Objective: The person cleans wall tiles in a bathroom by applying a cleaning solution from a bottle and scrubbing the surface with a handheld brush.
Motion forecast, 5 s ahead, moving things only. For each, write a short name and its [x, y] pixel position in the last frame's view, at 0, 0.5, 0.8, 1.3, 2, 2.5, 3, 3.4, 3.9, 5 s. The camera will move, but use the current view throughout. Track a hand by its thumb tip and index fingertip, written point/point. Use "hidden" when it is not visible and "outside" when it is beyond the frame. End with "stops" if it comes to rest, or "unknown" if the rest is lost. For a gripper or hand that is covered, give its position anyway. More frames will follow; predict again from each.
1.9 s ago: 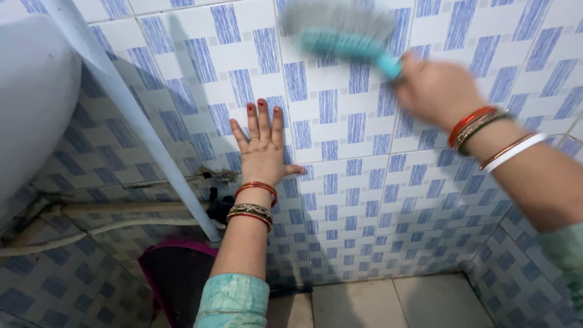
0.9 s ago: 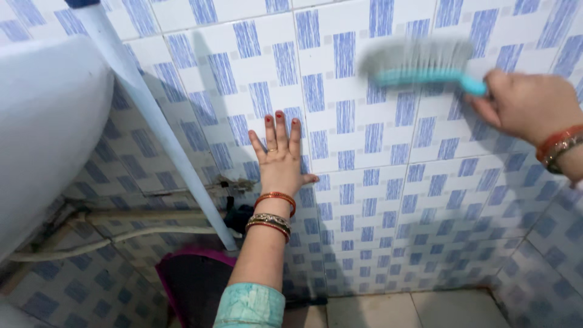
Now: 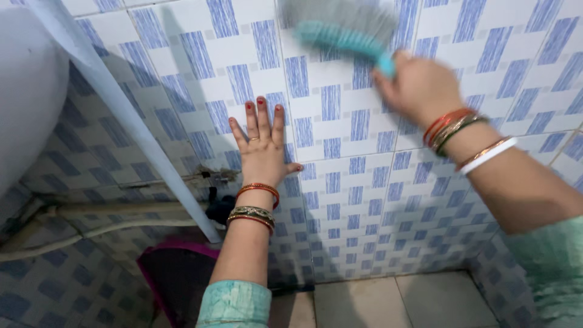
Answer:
turquoise hand brush with grey bristles: [355, 41] [420, 19] [350, 137] [370, 58] [377, 74] [426, 40] [419, 104] [364, 112] [385, 4] [450, 97]
left hand: [301, 172]/[277, 104] [303, 172]/[278, 105] [302, 176]/[277, 106] [306, 184]/[277, 109] [307, 183]/[280, 112] [305, 185]/[285, 138] [309, 107]/[293, 60] [296, 96]/[293, 57] [292, 91]/[279, 50] [306, 90]/[286, 55]
right hand: [376, 74]/[400, 79] [436, 45]/[468, 54] [376, 143]/[402, 142] [391, 87]/[416, 89] [395, 102]/[418, 103] [433, 69]/[457, 76] [440, 109]/[464, 107] [386, 120]/[410, 122] [397, 35]/[423, 44] [467, 108]/[497, 117]

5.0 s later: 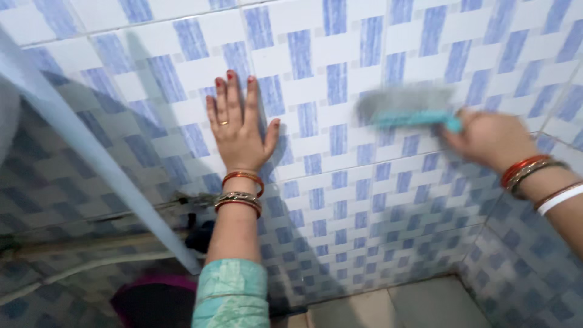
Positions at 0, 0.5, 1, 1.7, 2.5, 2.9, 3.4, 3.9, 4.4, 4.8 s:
turquoise hand brush with grey bristles: [424, 117] [413, 101] [476, 44] [412, 27] [414, 105] [432, 63] [482, 51] [479, 122] [433, 162] [438, 104]
left hand: [275, 116]/[249, 79] [333, 91]/[317, 48] [358, 106]/[353, 68] [356, 104]/[355, 66] [375, 103]/[352, 58] [379, 104]/[355, 57] [366, 96]/[356, 55] [360, 100]/[359, 59] [375, 100]/[361, 60] [369, 99]/[362, 59]
right hand: [441, 129]/[470, 137] [430, 126]/[444, 135] [472, 74]/[477, 92] [421, 63]/[430, 78] [427, 122]/[435, 135] [439, 91]/[443, 113] [483, 80]/[486, 103] [484, 142]/[490, 157] [446, 177]/[454, 183] [442, 135]/[443, 153]

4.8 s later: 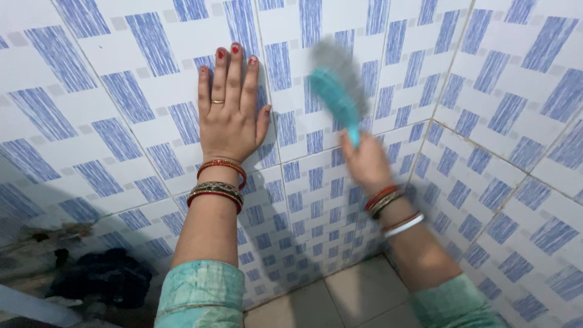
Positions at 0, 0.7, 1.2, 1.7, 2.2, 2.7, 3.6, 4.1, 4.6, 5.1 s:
turquoise hand brush with grey bristles: [342, 105] [324, 99] [307, 81] [336, 50] [365, 26] [314, 113] [311, 136] [301, 134] [239, 91] [215, 76]
left hand: [266, 102]/[252, 57] [261, 105]/[255, 61] [267, 109]/[254, 67] [265, 107]/[255, 71] [265, 108]/[261, 72] [318, 175]/[297, 153] [324, 165]/[310, 163] [317, 160]/[310, 181] [237, 108]/[222, 112] [217, 96]/[192, 106]
right hand: [346, 136]/[348, 153] [334, 123]/[343, 136] [320, 103]/[335, 118] [335, 81]/[349, 108] [351, 35]/[357, 71] [319, 140]/[325, 153] [321, 191]/[319, 171] [335, 219]/[326, 187] [366, 202]/[362, 172] [372, 204]/[366, 177]

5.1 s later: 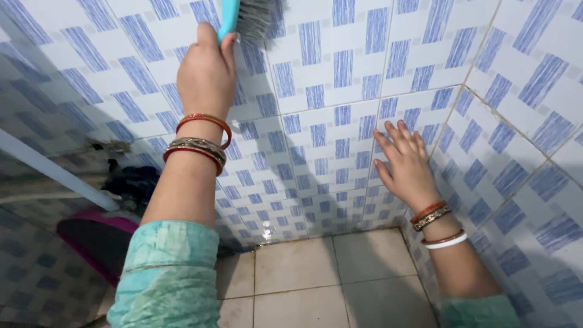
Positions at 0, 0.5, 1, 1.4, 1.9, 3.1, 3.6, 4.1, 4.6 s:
turquoise hand brush with grey bristles: [232, 16] outside outside [336, 102] [402, 17] [391, 50] outside outside outside
left hand: [232, 36]/[213, 44] outside [289, 17]/[266, 14] [319, 103]/[305, 91] [360, 39]/[358, 35] [359, 66]/[349, 61] outside outside [370, 3]/outside
right hand: [376, 161]/[375, 133] [381, 155]/[383, 126] [389, 158]/[390, 129] [390, 153]/[391, 124] [392, 160]/[394, 130] [388, 161]/[397, 128] [391, 155]/[402, 122] [394, 152]/[404, 119] [393, 157]/[403, 124]

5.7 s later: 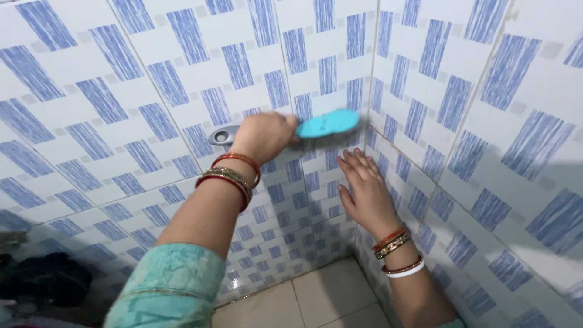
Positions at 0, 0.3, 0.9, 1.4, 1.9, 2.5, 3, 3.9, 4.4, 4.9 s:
turquoise hand brush with grey bristles: [312, 128] [277, 11] [252, 2] [281, 46] [304, 117] [316, 120] [341, 37] [310, 128] [331, 113] [268, 44]
left hand: [295, 131]/[282, 124] [277, 34]/[252, 37] [252, 14]/[227, 14] [243, 73]/[240, 51] [271, 120]/[271, 113] [281, 126]/[278, 116] [314, 65]/[311, 65] [273, 139]/[273, 132] [297, 125]/[294, 122] [257, 70]/[241, 66]
right hand: [342, 185]/[339, 158] [340, 183]/[339, 157] [338, 181]/[335, 159] [343, 182]/[339, 164] [342, 181]/[337, 165] [343, 183]/[337, 166] [344, 184]/[340, 169] [345, 185]/[338, 170] [343, 185]/[335, 171] [349, 177]/[340, 162]

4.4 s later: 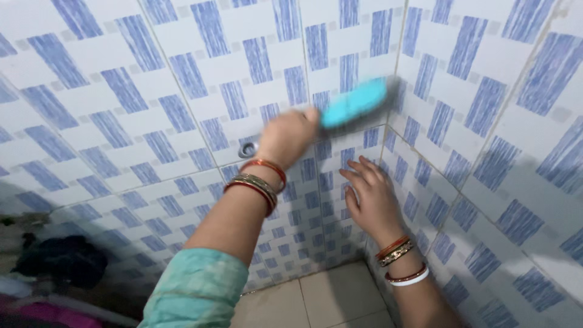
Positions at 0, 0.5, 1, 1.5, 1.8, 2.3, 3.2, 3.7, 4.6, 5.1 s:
turquoise hand brush with grey bristles: [339, 113] [277, 42] [305, 148] [324, 181] [335, 175] [343, 144] [355, 121] [356, 173] [346, 147] [328, 124]
left hand: [305, 124]/[301, 122] [266, 69]/[249, 65] [280, 159]/[278, 153] [301, 189]/[299, 186] [308, 209]/[313, 179] [298, 197]/[287, 168] [237, 199]/[247, 153] [248, 205]/[245, 151] [272, 240]/[261, 192] [275, 226]/[259, 186]
right hand: [349, 187]/[342, 172] [355, 179]/[347, 164] [361, 165]/[352, 160] [315, 186]/[296, 196] [318, 183]/[306, 188] [317, 164]/[310, 156] [343, 152]/[329, 159] [340, 183]/[327, 192] [333, 169]/[325, 181] [323, 152]/[312, 165]

